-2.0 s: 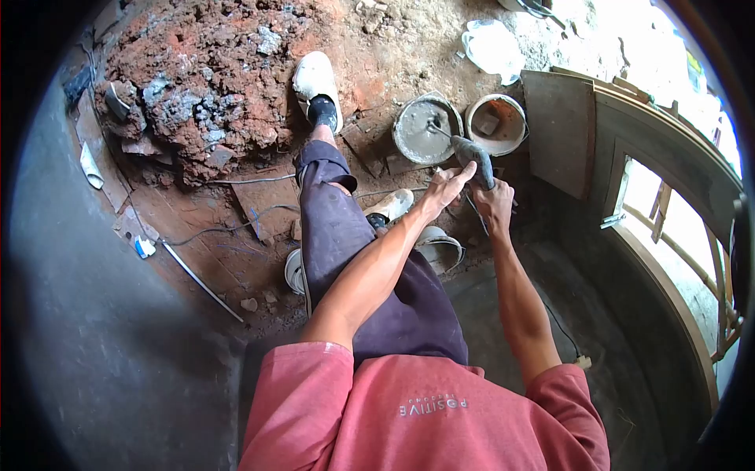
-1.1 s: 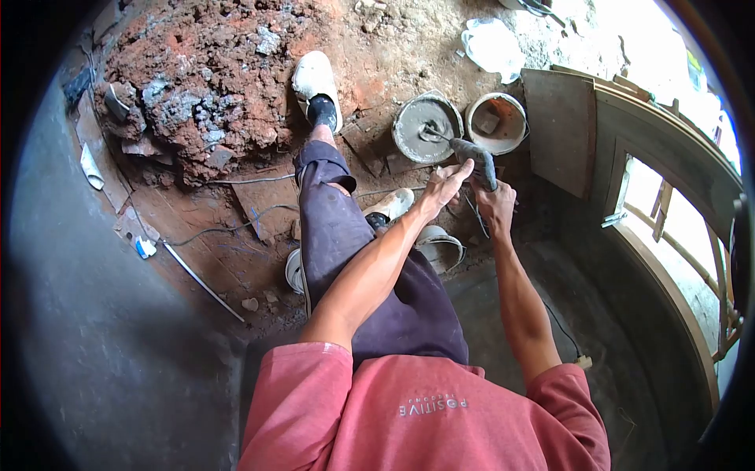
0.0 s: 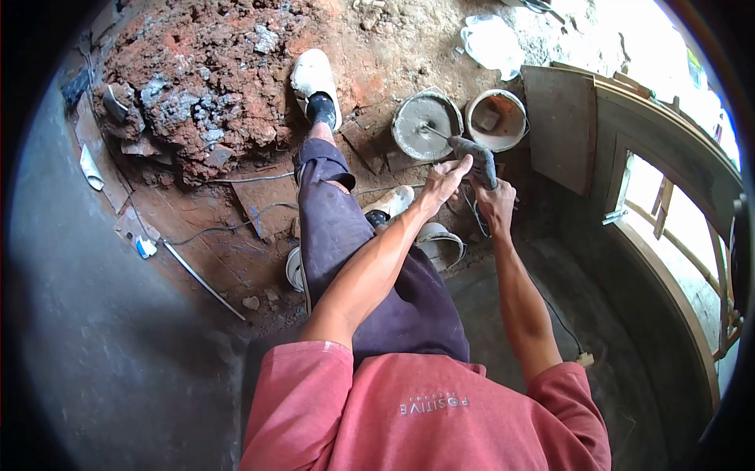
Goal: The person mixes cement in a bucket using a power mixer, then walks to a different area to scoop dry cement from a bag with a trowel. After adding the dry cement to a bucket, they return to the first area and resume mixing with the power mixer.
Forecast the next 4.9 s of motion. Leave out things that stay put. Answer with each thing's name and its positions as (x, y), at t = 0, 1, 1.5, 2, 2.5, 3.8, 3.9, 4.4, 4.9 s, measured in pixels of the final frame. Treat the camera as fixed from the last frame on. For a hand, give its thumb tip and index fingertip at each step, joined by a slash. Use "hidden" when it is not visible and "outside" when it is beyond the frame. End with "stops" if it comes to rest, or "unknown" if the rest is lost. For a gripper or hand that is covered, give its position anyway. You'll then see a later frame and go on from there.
left hand: (469, 155)/(469, 164) (462, 151)/(453, 181) (462, 151)/(457, 181) (463, 153)/(462, 173) (465, 154)/(462, 176) (463, 159)/(458, 183) (462, 159)/(457, 183) (461, 158)/(461, 181) (454, 143)/(464, 162)
right hand: (473, 174)/(483, 181) (474, 173)/(484, 182) (472, 174)/(482, 183) (471, 171)/(482, 178) (470, 168)/(482, 177) (472, 186)/(481, 193) (470, 184)/(479, 193) (467, 186)/(477, 194) (457, 178)/(470, 183)

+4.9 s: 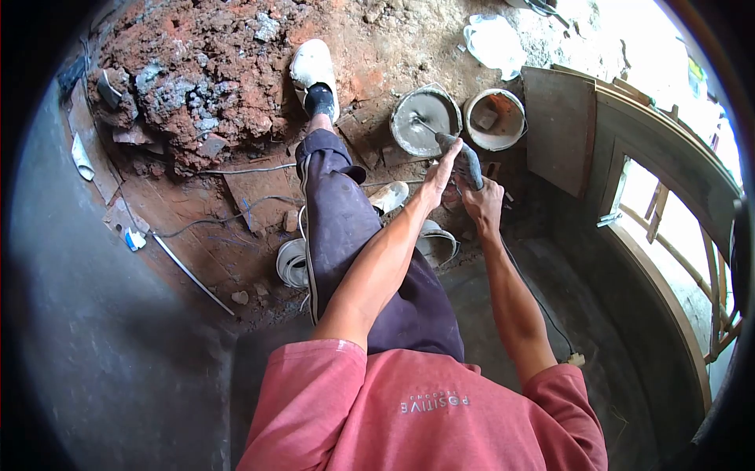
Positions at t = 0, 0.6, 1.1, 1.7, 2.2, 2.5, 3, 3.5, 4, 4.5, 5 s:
gray power mixer drill with paddle: (458, 148) (466, 140) (474, 152) (465, 158) (462, 141) (468, 141) (472, 157) (460, 156) (466, 143) (474, 156) (462, 152)
left hand: (457, 140)/(464, 160) (468, 135)/(475, 152) (478, 147)/(483, 163) (474, 152)/(480, 172) (472, 137)/(475, 156) (475, 139)/(478, 157) (482, 152)/(486, 174) (472, 151)/(471, 173) (470, 141)/(473, 157) (482, 152)/(481, 171) (473, 146)/(471, 169)
right hand: (458, 176)/(470, 181) (468, 166)/(477, 175) (476, 178)/(482, 185) (470, 185)/(476, 191) (465, 169)/(470, 176) (470, 169)/(479, 175) (475, 184)/(481, 190) (467, 183)/(475, 192) (470, 169)/(477, 178) (476, 182)/(482, 190) (467, 178)/(474, 186)

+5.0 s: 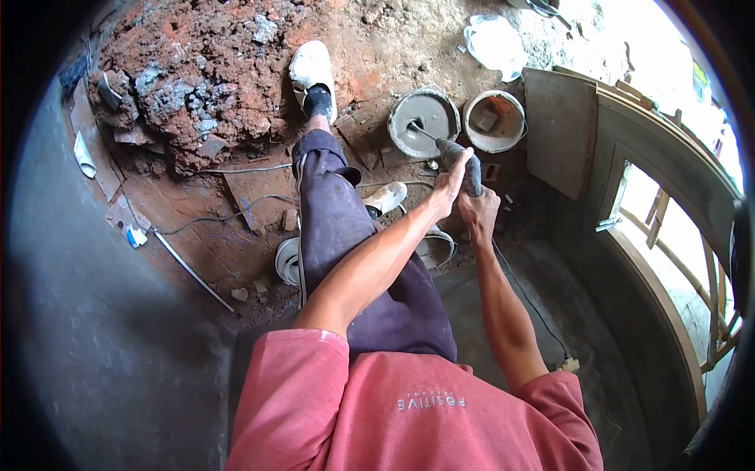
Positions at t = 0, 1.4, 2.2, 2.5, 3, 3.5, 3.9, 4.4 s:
gray power mixer drill with paddle: (457, 155) (449, 157) (458, 138) (464, 141) (471, 148) (464, 160) (450, 161) (456, 147)
left hand: (467, 150)/(466, 172) (465, 151)/(460, 177) (466, 142)/(469, 166) (472, 154)/(469, 170) (476, 167)/(465, 184) (472, 174)/(460, 192) (471, 181)/(461, 189) (469, 190)/(460, 171)
right hand: (460, 182)/(468, 190) (455, 183)/(463, 191) (470, 165)/(475, 173) (475, 168)/(481, 175) (477, 173)/(486, 180) (472, 187)/(480, 195) (457, 184)/(466, 193) (457, 169)/(472, 179)

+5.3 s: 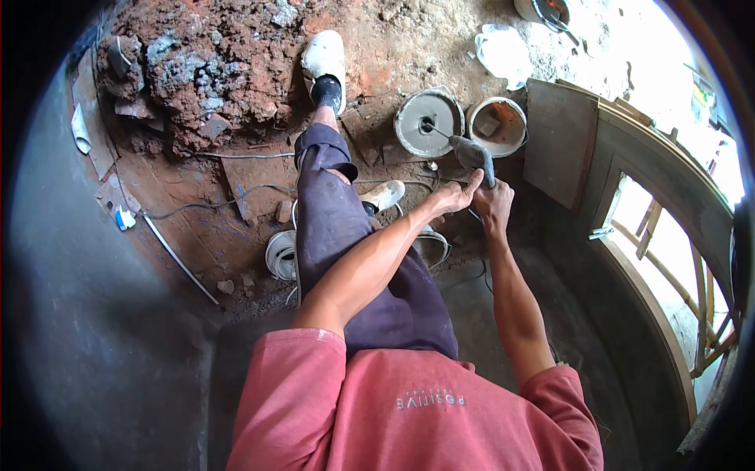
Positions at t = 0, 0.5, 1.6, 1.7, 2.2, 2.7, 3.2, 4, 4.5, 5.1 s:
left hand: (466, 195)/(481, 169) (467, 191)/(466, 169) (461, 193)/(469, 164) (461, 193)/(468, 163) (474, 193)/(472, 165) (464, 190)/(471, 162) (465, 193)/(471, 163) (463, 193)/(475, 167) (474, 188)/(471, 167) (469, 186)/(475, 160)

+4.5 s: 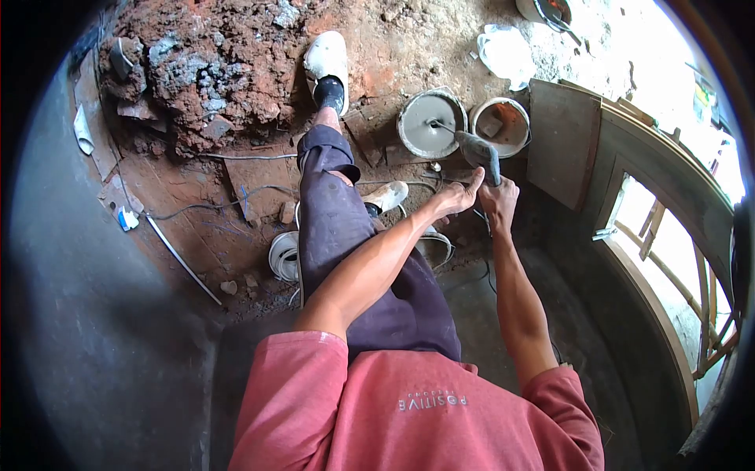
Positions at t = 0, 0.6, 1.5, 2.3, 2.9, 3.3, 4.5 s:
gray power mixer drill with paddle: (475, 148) (475, 149) (473, 150) (507, 181) (471, 148) stops
left hand: (478, 188)/(474, 168) (472, 186)/(478, 161) (465, 189)/(477, 162) (489, 176)/(467, 213) (480, 167)/(469, 170) (482, 151)/(480, 175) (484, 152)/(487, 175)
right hand: (483, 173)/(488, 181) (480, 172)/(488, 182) (482, 177)/(486, 183) (511, 209)/(517, 215) (477, 173)/(483, 182) stops

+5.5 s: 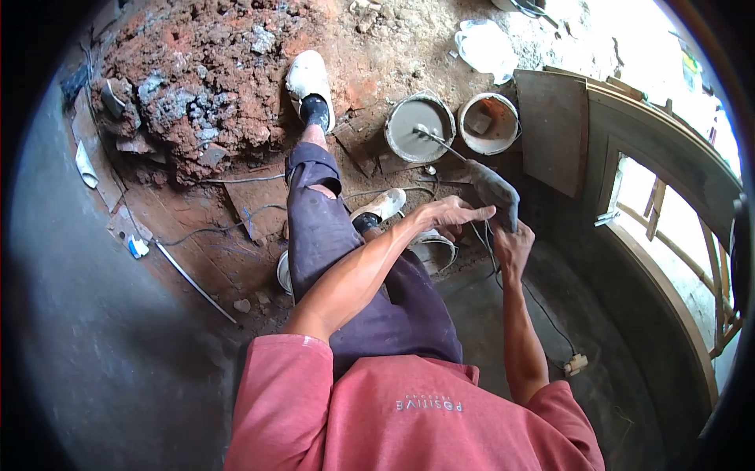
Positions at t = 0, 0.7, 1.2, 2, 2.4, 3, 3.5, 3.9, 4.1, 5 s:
gray power mixer drill with paddle: (488, 183) (503, 216) (502, 240) (475, 297) (471, 302) (506, 263) stops
left hand: (491, 205)/(473, 218) (478, 249)/(460, 250) (460, 262)/(448, 262) (436, 321)/(434, 317) (430, 351)/(431, 342) (433, 265)/(430, 245) (400, 171)/(392, 152) (390, 120)/(378, 104) (396, 124)/(389, 107) (499, 259)/(507, 241)
right hand: (494, 213)/(499, 219) (507, 247)/(501, 259) (507, 268)/(502, 274) (477, 310)/(470, 320) (471, 315)/(477, 325) (469, 310)/(478, 311) (421, 94)/(433, 82) (490, 215)/(499, 217) (495, 274)/(498, 277) (410, 260)/(418, 262)

